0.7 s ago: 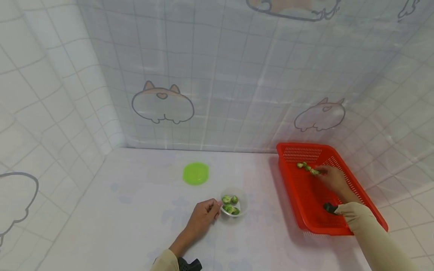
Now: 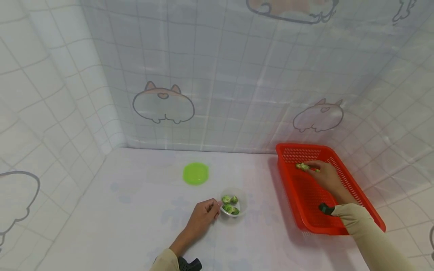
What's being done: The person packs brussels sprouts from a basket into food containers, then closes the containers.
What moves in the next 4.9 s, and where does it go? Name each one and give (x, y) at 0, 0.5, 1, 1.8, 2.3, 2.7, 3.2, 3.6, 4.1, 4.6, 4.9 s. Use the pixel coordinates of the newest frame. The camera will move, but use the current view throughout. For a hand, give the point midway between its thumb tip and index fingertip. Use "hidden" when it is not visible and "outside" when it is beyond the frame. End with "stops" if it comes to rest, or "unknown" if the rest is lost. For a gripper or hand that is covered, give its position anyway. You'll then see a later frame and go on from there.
brussels sprout: (304, 166) (290, 166) (287, 164) (263, 175) (249, 187) (240, 195) (237, 198) (237, 203) stops
right hand: (300, 168) (287, 168) (282, 167) (258, 177) (242, 191) (235, 198) (231, 201) (232, 203) (235, 200) (243, 193) (249, 188)

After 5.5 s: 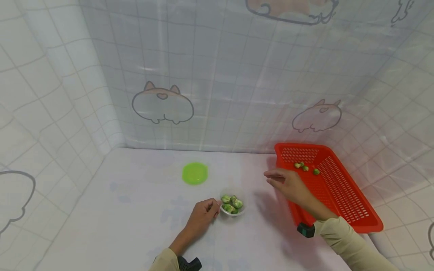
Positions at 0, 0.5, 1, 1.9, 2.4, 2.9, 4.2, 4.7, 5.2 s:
right hand: (260, 179) (271, 173) (285, 165) (298, 164) (296, 164) (294, 166) (291, 165) stops

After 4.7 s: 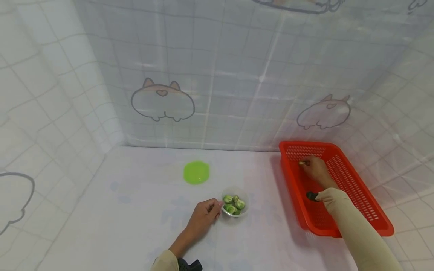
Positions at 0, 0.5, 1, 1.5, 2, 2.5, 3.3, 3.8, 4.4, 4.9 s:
brussels sprout: (301, 163) (302, 161) (303, 161) (302, 161) (293, 163) (276, 171) (245, 188) (232, 196) (228, 200) (227, 203)
right hand: (296, 164) (297, 162) (297, 161) (295, 161) (287, 164) (269, 173) (238, 191) (226, 199) (220, 204) (220, 205)

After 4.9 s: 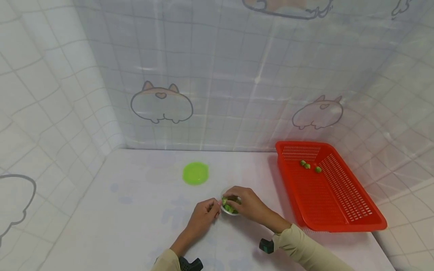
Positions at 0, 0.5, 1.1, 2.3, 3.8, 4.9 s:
right hand: (218, 203) (218, 203) (221, 199) (252, 180) (282, 168) (300, 162)

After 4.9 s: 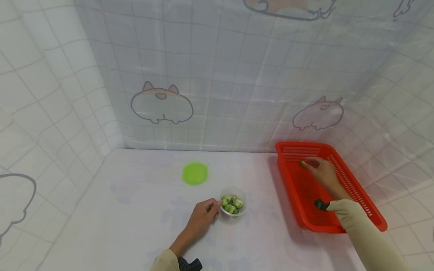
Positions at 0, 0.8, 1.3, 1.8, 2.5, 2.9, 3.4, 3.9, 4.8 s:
brussels sprout: (307, 166) (307, 166) (307, 166) (306, 165) (306, 163) (306, 162) (305, 160) (301, 157) (292, 157)
right hand: (301, 163) (303, 163) (302, 165) (301, 165) (302, 164) (302, 164) (301, 162) (297, 158) (287, 158)

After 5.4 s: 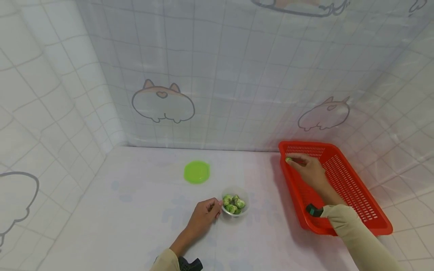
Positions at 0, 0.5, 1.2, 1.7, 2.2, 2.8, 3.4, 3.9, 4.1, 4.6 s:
brussels sprout: (289, 160) (280, 165) (264, 174) (253, 183) (241, 189) (237, 193) (234, 197) (231, 197) stops
right hand: (283, 159) (273, 165) (258, 176) (245, 185) (233, 192) (228, 196) (225, 198) stops

